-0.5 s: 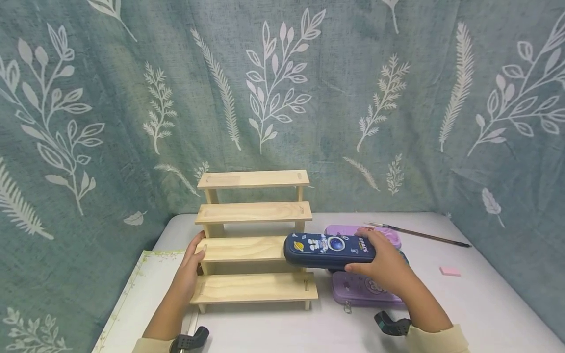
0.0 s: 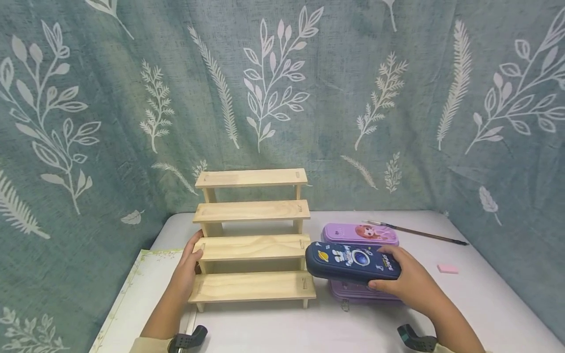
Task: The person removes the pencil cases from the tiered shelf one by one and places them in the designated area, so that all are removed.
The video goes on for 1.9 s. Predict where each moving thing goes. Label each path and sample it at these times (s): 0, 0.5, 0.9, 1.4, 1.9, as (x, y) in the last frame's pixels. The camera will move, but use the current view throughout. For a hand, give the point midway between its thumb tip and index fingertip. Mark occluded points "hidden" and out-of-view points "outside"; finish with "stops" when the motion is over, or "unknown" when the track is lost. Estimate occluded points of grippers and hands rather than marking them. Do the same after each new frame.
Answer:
navy astronaut pencil case: (352, 261) (368, 283) (380, 296) (384, 312) (383, 320)
right hand: (376, 261) (392, 280) (403, 293) (409, 307) (409, 314)

